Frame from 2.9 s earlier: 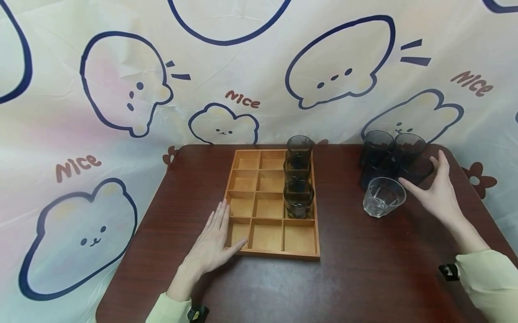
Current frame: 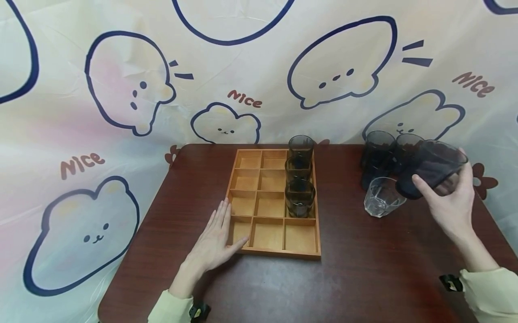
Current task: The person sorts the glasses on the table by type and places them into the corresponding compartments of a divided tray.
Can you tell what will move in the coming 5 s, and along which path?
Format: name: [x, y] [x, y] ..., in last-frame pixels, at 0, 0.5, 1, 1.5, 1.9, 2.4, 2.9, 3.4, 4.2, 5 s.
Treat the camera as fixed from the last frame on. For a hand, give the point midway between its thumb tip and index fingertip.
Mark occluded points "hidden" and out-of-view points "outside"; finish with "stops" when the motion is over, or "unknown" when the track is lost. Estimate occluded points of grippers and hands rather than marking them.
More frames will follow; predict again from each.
dark gray glass: [431, 168] [403, 177] [377, 188] [350, 201] [332, 207] [320, 217] [312, 226] [308, 229] [305, 231] [305, 232]
right hand: [430, 164] [402, 173] [373, 183] [347, 197] [325, 206] [311, 217] [302, 228] [299, 231] [297, 232] [320, 223]

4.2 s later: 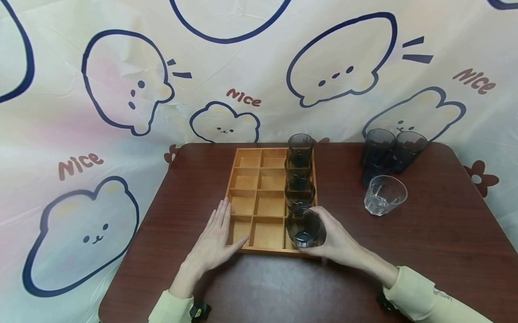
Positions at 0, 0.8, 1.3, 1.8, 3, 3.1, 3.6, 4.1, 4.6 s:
dark gray glass: [408, 150] [408, 150] [408, 150] [408, 150] [408, 148] [408, 148] [408, 146] [421, 133] [416, 116]
right hand: [297, 232] [320, 222] [367, 181] [409, 153] [410, 143] [408, 143] [401, 141] [430, 120] [429, 98]

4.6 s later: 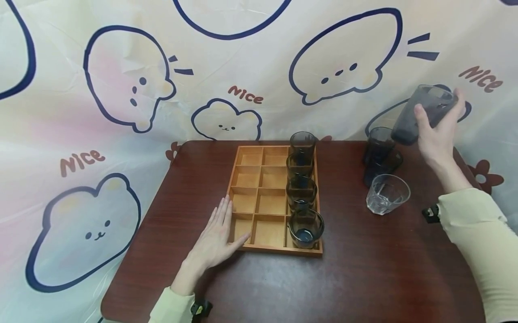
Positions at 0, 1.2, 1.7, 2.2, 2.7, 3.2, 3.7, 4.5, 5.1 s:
dark gray glass: [421, 115] [296, 121] [280, 134] [276, 142] [275, 148] stops
right hand: [434, 96] [292, 102] [274, 123] [269, 135] [269, 143] [270, 145] unknown

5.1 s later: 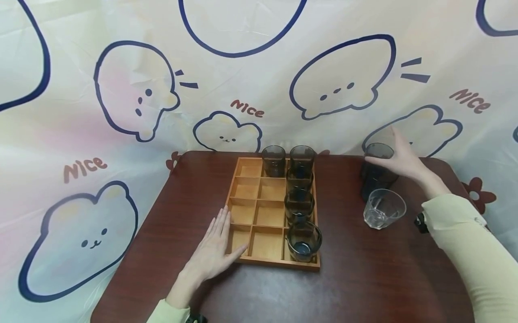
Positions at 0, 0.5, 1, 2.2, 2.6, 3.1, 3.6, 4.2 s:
dark gray glass: [377, 159] [377, 159] [377, 159] [376, 156] [376, 155] [388, 140] [382, 129] [351, 136]
right hand: [375, 140] [381, 146] [373, 149] [374, 147] [373, 149] [390, 131] [389, 113] [354, 118]

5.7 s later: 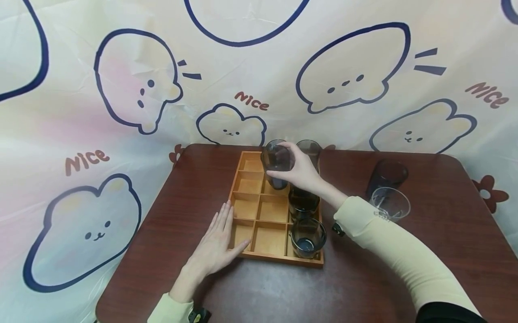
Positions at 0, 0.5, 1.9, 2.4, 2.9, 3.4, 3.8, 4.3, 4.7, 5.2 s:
dark gray glass: [278, 166] [275, 172] [276, 175] stops
dark gray glass: [387, 178] [387, 178] [387, 178] [387, 178] [387, 178] [387, 178] [387, 178] [389, 177] [391, 173] [394, 169]
right hand: [268, 158] [267, 167] [269, 173] [265, 169] [280, 154] [345, 149] [378, 157] [387, 164] [385, 167] [390, 159]

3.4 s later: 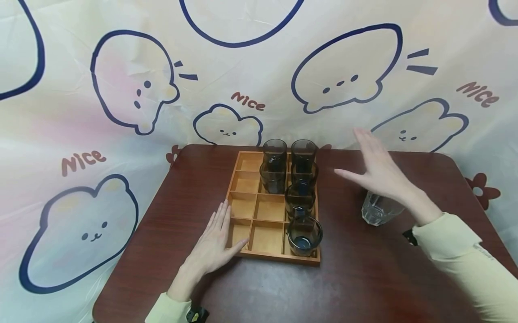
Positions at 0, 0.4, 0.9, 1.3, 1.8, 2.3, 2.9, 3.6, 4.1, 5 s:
dark gray glass: [382, 176] [382, 176] [383, 175] [385, 172] [388, 167] [395, 151] [371, 143] [329, 160] [297, 170] [272, 188]
right hand: [339, 148] [372, 156] [381, 163] [380, 166] [385, 158] [394, 139] [373, 128] [325, 143] [292, 153] [263, 187]

